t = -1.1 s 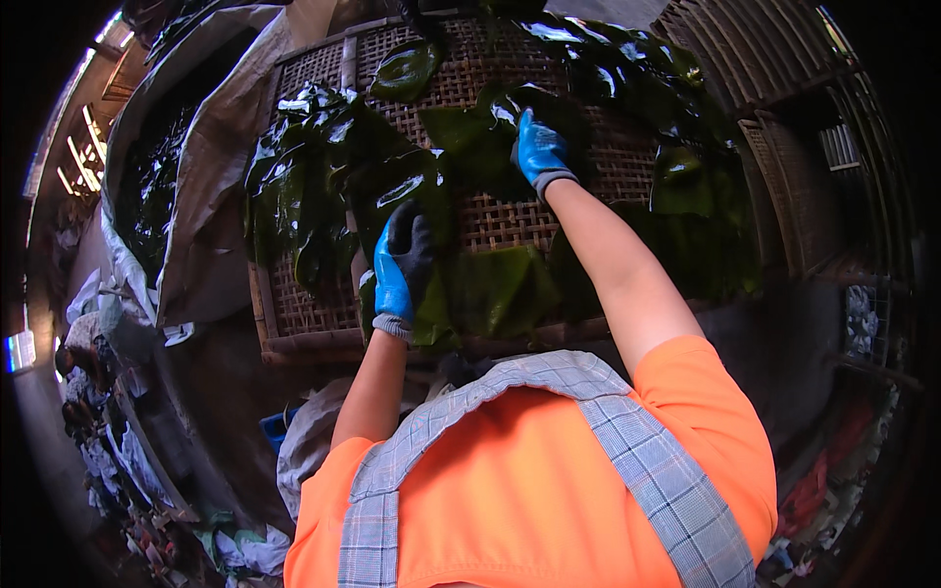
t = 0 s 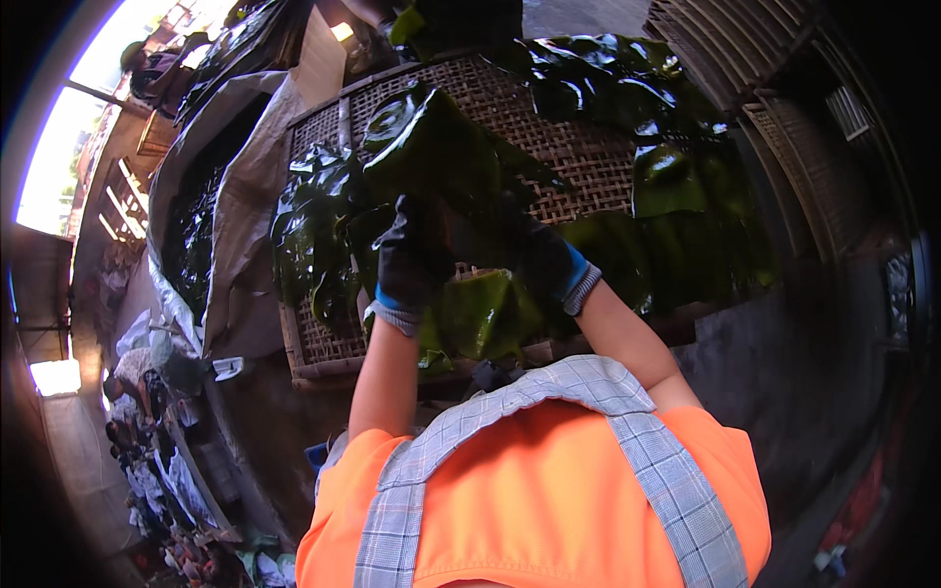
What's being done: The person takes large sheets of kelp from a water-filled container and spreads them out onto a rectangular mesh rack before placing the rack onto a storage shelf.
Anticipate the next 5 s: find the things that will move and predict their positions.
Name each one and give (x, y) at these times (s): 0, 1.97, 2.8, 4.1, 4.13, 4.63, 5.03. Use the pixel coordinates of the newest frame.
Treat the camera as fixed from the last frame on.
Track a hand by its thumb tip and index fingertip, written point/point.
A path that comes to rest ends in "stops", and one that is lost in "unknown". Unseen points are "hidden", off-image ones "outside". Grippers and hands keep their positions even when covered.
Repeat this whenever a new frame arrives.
squarish green kelp sheet: hidden hidden (367, 181) (473, 281) (477, 272) (479, 239) (492, 214)
large glossy kelp sheet: (441, 162) (457, 178) hidden (478, 188) (478, 188) (461, 173) (450, 117)
left hand: (441, 226)/(433, 204) (400, 193)/(401, 196) (424, 238)/(418, 215) (460, 259)/(466, 249) (462, 252)/(468, 243) (470, 238)/(453, 220) (468, 219)/(473, 216)
right hand: (488, 241)/(476, 203) (475, 230)/(480, 193) (424, 190)/(413, 186) (535, 254)/(523, 248) (534, 246)/(524, 239) (490, 183)/(518, 161) (484, 124)/(487, 101)

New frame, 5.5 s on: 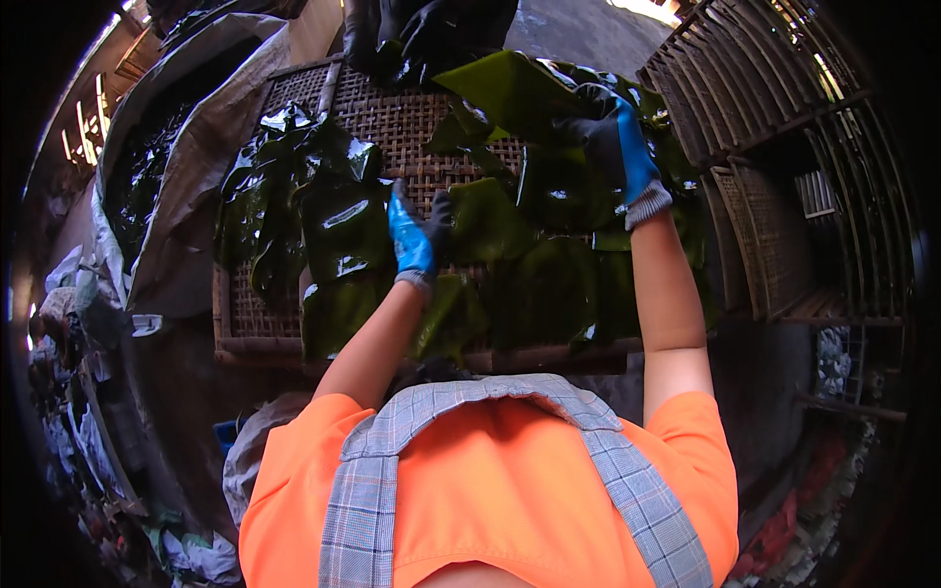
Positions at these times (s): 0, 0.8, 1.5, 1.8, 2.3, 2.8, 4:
large glossy kelp sheet: (515, 93) (353, 234) (394, 254) (384, 242) (503, 262) (535, 215) (550, 229)
dark rectangular kelp sheet: (347, 229) (347, 229) (347, 229) (347, 229) (347, 229) hidden (370, 241)
left hand: (442, 193)/(414, 180) (331, 220)/(357, 203) (356, 225)/(362, 210) (348, 248)/(364, 221) (351, 226)/(344, 221) (399, 195)/(402, 171) (311, 239)/(303, 223)
right hand: (557, 120)/(554, 99) (408, 282)/(383, 262) (493, 185)/(493, 177) (452, 235)/(440, 198) (539, 239)/(521, 233) (573, 212)/(562, 196) (585, 222)/(574, 209)

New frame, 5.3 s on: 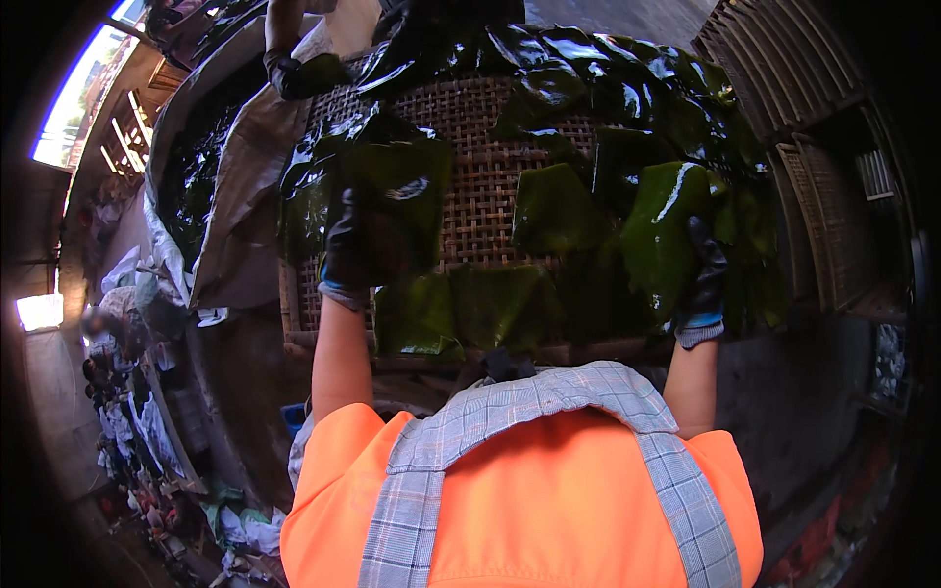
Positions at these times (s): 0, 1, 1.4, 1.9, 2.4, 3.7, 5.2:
large glossy kelp sheet: (663, 232) (656, 231) (706, 263) (629, 157) (546, 142) (561, 108) (530, 147)
dark rectangular kelp sheet: (396, 206) (471, 235) (471, 235) (471, 235) (471, 235) (471, 235) hidden
small green kelp piece: hidden hidden hidden (412, 151) (350, 244) (349, 243) (395, 242)
left hand: (360, 212)/(382, 223) (506, 136)/(489, 126) (530, 128)/(504, 119) (423, 167)/(428, 156) (374, 252)/(374, 229) (367, 259)/(378, 239) (401, 243)/(401, 226)
right hand: (697, 233)/(686, 216) (689, 231)/(678, 216) (728, 267)/(724, 249) (644, 165)/(644, 142) (579, 146)/(583, 146) (575, 90)/(559, 89) (417, 207)/(411, 204)

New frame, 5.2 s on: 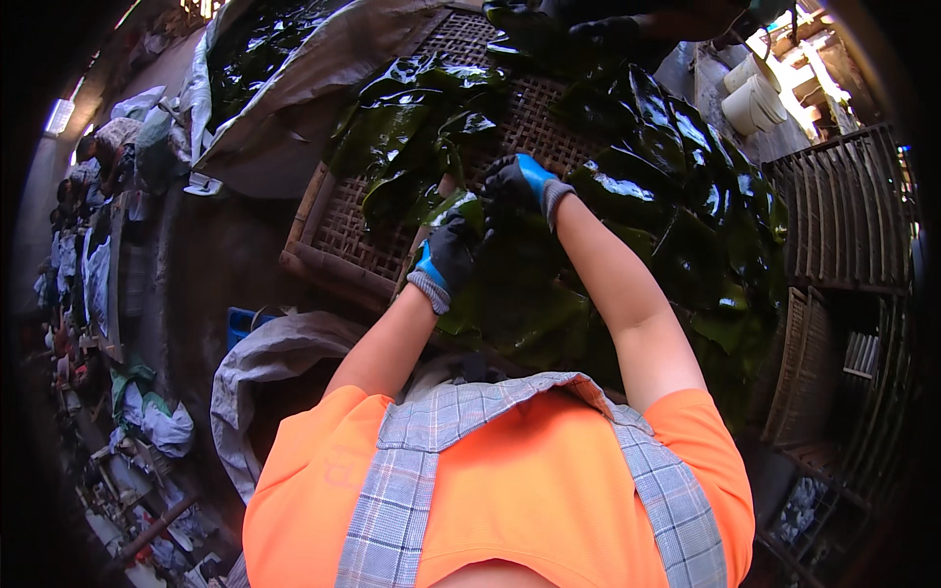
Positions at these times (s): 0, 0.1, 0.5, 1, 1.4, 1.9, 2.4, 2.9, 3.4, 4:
small green kelp piece: (459, 210) (441, 216) (454, 211) (461, 196) (470, 209) hidden hidden hidden hidden hidden
rounded dark kelp sheet: hidden hidden hidden hidden (386, 137) (413, 140) (466, 177) (525, 218) (534, 158) (518, 151)
left hand: (465, 214)/(471, 198) (461, 222)/(464, 206) (451, 240)/(461, 219) (460, 218)/(469, 210) (398, 175)/(386, 163) (390, 159)/(393, 132) (434, 199)/(458, 183) (487, 227)/(498, 214) (513, 160)/(516, 158) (523, 174)/(527, 173)
right hand: (490, 187)/(484, 181) (484, 176)/(484, 176) (474, 175)/(457, 169) (481, 163)/(485, 163) (470, 158)/(483, 141) (450, 148)/(431, 151) (468, 232)/(445, 198) (551, 213)/(542, 197) (558, 143)/(555, 135) (535, 127)/(521, 110)

